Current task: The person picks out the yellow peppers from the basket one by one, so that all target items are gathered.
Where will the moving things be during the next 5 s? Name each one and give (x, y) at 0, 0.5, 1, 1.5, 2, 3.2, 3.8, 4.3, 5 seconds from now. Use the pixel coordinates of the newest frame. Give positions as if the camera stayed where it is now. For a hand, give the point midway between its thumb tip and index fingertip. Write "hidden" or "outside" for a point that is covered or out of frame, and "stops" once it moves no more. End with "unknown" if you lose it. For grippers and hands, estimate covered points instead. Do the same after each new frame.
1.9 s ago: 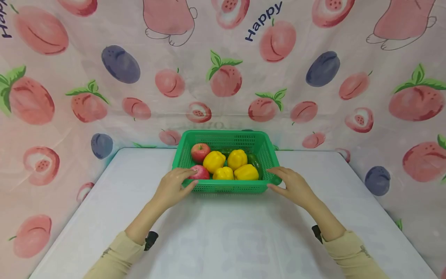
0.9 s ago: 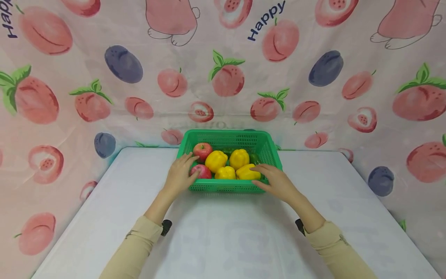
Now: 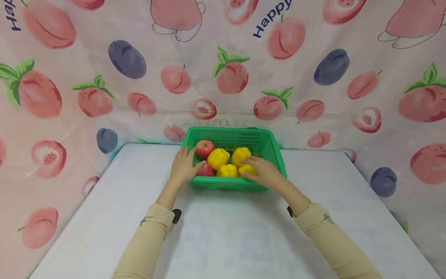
yellow bell pepper: (227, 172) (227, 172) (227, 172) (225, 172) (224, 172) (227, 168) (237, 164) (244, 159) (251, 166)
right hand: (242, 169) (236, 167) (230, 169) (227, 170) (225, 171) (228, 167) (241, 164) (250, 161) (256, 163)

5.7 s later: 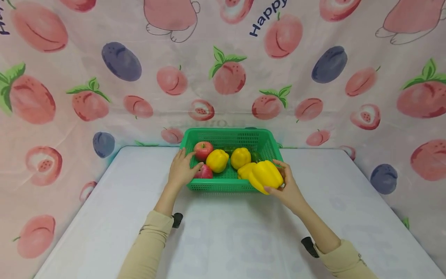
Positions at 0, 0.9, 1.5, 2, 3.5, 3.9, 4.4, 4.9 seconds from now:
yellow bell pepper: (266, 177) (286, 178) (296, 175) (301, 174) (296, 165) (293, 163) (292, 160) (288, 158)
right hand: (270, 173) (288, 175) (298, 171) (304, 169) (299, 161) (295, 160) (294, 158) (292, 157)

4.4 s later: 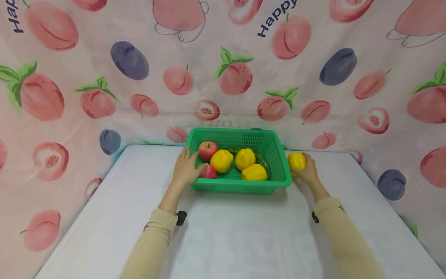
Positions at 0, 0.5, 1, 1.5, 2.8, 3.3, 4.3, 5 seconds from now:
right hand: (299, 160) (297, 160) (294, 159) (295, 159) (297, 153) (292, 151) (273, 153) (259, 160)

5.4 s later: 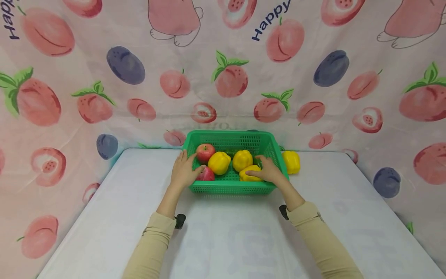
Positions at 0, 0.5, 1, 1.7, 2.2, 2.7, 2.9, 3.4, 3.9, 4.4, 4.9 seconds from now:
yellow bell pepper: (251, 174) (251, 174) (250, 174) (249, 174) (249, 173) (248, 173) (249, 172) (249, 171) (250, 170) (251, 167) (252, 164)
right hand: (252, 165) (251, 169) (253, 171) (251, 173) (251, 174) (250, 169) (249, 169) (250, 169) (252, 168) (251, 165) (253, 161)

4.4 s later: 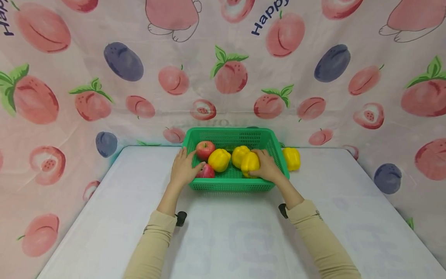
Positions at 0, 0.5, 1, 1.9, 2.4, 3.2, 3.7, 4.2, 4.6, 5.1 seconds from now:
yellow bell pepper: (251, 164) (252, 161) (255, 160) (259, 164) (265, 167) (279, 173) (291, 173) (301, 173) (306, 171) (310, 170)
right hand: (251, 162) (253, 158) (257, 157) (262, 161) (267, 164) (280, 171) (293, 171) (305, 171) (309, 169) (313, 169)

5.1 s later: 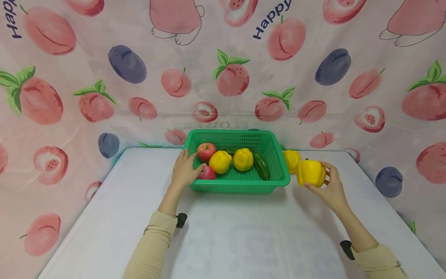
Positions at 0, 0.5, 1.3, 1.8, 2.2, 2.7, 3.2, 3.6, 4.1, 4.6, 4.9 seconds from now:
yellow bell pepper: (311, 173) (313, 171) (314, 165) (313, 163) (311, 163) (309, 162) stops
right hand: (314, 172) (313, 169) (316, 164) (314, 162) (311, 162) (310, 161) (310, 161) (310, 162) (310, 159) (305, 151) (299, 148)

